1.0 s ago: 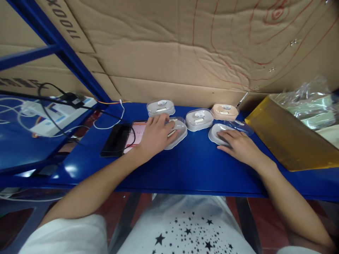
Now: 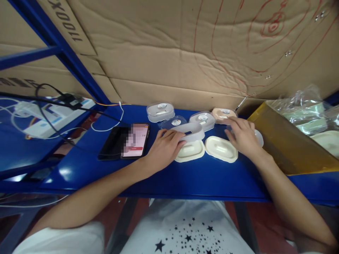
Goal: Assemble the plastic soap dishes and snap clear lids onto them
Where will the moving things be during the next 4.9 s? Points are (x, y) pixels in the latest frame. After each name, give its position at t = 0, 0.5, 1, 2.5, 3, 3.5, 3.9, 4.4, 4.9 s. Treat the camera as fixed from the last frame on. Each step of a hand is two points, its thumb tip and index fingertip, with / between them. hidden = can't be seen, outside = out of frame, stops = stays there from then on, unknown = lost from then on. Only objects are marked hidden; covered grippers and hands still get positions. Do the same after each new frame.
gray slotted soap dish body: (250, 137) (256, 152) stops
gray slotted soap dish body: (189, 132) (176, 123) (183, 123) (187, 128) stops
gray slotted soap dish body: (203, 122) (203, 122) (208, 130) (218, 135) stops
gray slotted soap dish body: (160, 113) (160, 113) (160, 113) (160, 113) (166, 118) (166, 115) (168, 113) (171, 114) (182, 105)
peach slotted soap dish body: (223, 115) (223, 115) (223, 115) (223, 115) (230, 123) (227, 123) (228, 123) (226, 123) (224, 122)
clear lid with sticker: (160, 109) (160, 109) (160, 109) (164, 109) (165, 109) (168, 100) stops
clear lid with sticker: (224, 111) (224, 111) (224, 111) (236, 110) (242, 111) stops
left hand: (183, 141)/(184, 138) (174, 131)/(177, 127) (171, 130)/(181, 123) (160, 108)/(163, 111) (163, 117)/(163, 115) (164, 123)/(166, 121) (162, 117)/(165, 119) (164, 115)/(167, 114) (174, 106)/(177, 105)
right hand: (225, 131)/(221, 120) (202, 121)/(198, 116) (203, 137)/(199, 130) (234, 110)/(228, 109) (217, 123)/(219, 124) (217, 125)/(221, 126) (217, 123)/(219, 125) (216, 123)/(220, 126) (218, 128)/(218, 124)

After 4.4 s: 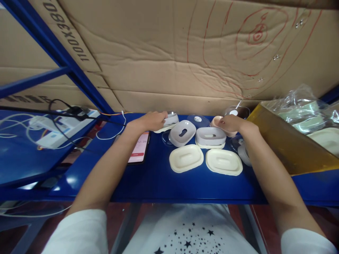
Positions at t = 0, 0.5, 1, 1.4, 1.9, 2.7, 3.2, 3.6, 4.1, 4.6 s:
gray slotted soap dish body: (244, 153) (244, 153) (244, 153) (244, 153) (244, 153) (244, 153) (257, 150) (246, 148) stops
gray slotted soap dish body: (211, 136) (211, 136) (211, 136) (211, 136) (211, 136) (222, 130) (232, 130) stops
gray slotted soap dish body: (168, 120) (178, 111) (186, 120) (185, 120) (178, 117) stops
peach slotted soap dish body: (223, 126) (221, 125) (222, 117) (211, 117) (208, 117) stops
cream soap dish base: (224, 162) (224, 162) (224, 162) (224, 162) (224, 162) (224, 162) (224, 162) (224, 162) (205, 171) (205, 165)
cream soap dish base: (186, 158) (186, 158) (186, 158) (186, 158) (183, 161) (188, 139) (187, 112) stops
left hand: (163, 121)/(167, 120) (172, 112)/(175, 110) (180, 121)/(183, 122) (177, 116)/(183, 115) (192, 145)/(182, 143) (187, 151)/(188, 145) (190, 122)/(191, 116) (138, 127)/(143, 118) (134, 147)/(135, 136) (157, 158)/(163, 148)
right hand: (214, 126)/(219, 128) (217, 131)/(216, 126) (220, 115)/(218, 117) (214, 117)/(210, 116) (234, 128)/(226, 125) (231, 141)/(227, 135) (248, 164)/(244, 151) (230, 171)/(228, 152) (212, 191)/(201, 172) (198, 180)/(195, 167)

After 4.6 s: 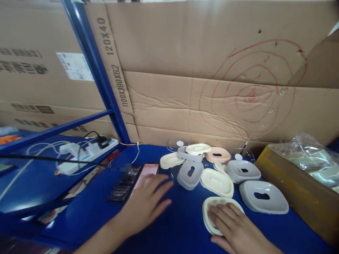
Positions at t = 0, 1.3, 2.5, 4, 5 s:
gray slotted soap dish body: (190, 174) (190, 174) (190, 174) (210, 198) (210, 203)
cream soap dish base: (222, 215) (214, 215) (216, 211) (216, 221) (212, 222)
left hand: (167, 198)/(174, 185) (139, 173)/(133, 157) (207, 232)/(210, 201) (194, 216)/(198, 205) (199, 220)/(203, 203)
right hand: (210, 237)/(207, 216) (207, 230)/(199, 212) (222, 200)/(213, 191) (220, 218)/(213, 189) (222, 229)/(209, 202)

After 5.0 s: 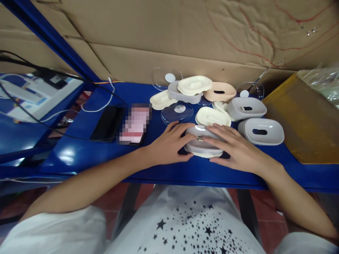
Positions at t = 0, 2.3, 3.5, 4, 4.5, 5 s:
gray slotted soap dish body: (204, 140) (201, 142) (201, 143) (198, 140) (197, 139) (177, 118)
cream soap dish base: (213, 117) (213, 117) (213, 117) (213, 117) (213, 117) (211, 126)
clear lid with sticker: (177, 113) (202, 138) (201, 137) (199, 135) (197, 134) (178, 113)
left hand: (192, 153)/(196, 141) (195, 158)/(197, 134) (196, 156)/(204, 129) (194, 152)/(202, 127) (190, 149)/(196, 127) (171, 127)/(176, 108)
right hand: (212, 158)/(202, 139) (223, 213)/(194, 208) (209, 156)/(201, 129) (205, 153)/(200, 126) (204, 153)/(199, 126) (216, 140)/(210, 136)

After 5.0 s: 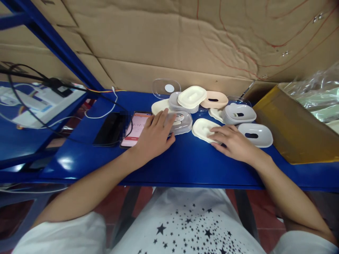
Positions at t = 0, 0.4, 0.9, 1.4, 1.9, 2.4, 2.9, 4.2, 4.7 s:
gray slotted soap dish body: (255, 135) (249, 135) (246, 135) (234, 138) (202, 147) stops
cream soap dish base: (208, 131) (204, 140) (201, 150) (201, 151) (195, 159) hidden hidden hidden hidden
clear lid with sticker: hidden hidden hidden hidden (244, 131) (244, 131) (232, 139) (203, 141) (201, 142)
left hand: (171, 132)/(175, 115) (189, 157)/(197, 150) (189, 157)/(197, 147) (189, 159)/(196, 142) (194, 162)/(197, 135) (193, 164)/(197, 141) (191, 161)/(196, 143) (192, 159)/(196, 131) (190, 157)/(197, 135)
right hand: (212, 144)/(206, 140) (242, 132)/(240, 120) (245, 143)/(244, 120) (233, 151)/(229, 126) (207, 162)/(198, 143) (208, 162)/(198, 141) (242, 150)/(235, 131) (211, 160)/(201, 144) (210, 159)/(198, 148)

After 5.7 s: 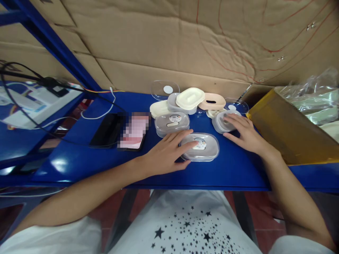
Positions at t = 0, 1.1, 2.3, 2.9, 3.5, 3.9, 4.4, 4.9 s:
gray slotted soap dish body: (200, 147) (186, 139) stops
gray slotted soap dish body: (226, 122) (218, 174) (220, 145) (219, 144) (218, 137) (218, 138) (218, 138) (223, 139)
cream soap dish base: (212, 114) (222, 128) (222, 157) hidden hidden hidden hidden hidden
clear lid with sticker: (200, 144) (186, 135) stops
clear lid with sticker: (165, 90) (165, 90) (165, 90) (165, 90) (165, 90) (168, 88) (170, 89) (225, 132)
left hand: (188, 158)/(198, 144) (195, 182)/(204, 175) (211, 156)/(210, 153) (200, 116)/(201, 107) (188, 110)/(186, 101) (165, 92)/(164, 77) (165, 92)/(166, 87) (216, 132)/(218, 133)
right hand: (224, 133)/(221, 118) (220, 141)/(220, 124) (227, 162)/(220, 148) (220, 159)/(211, 138) (219, 148)/(213, 132) (220, 145)/(212, 132) (220, 144)/(214, 130) (227, 146)/(237, 114)

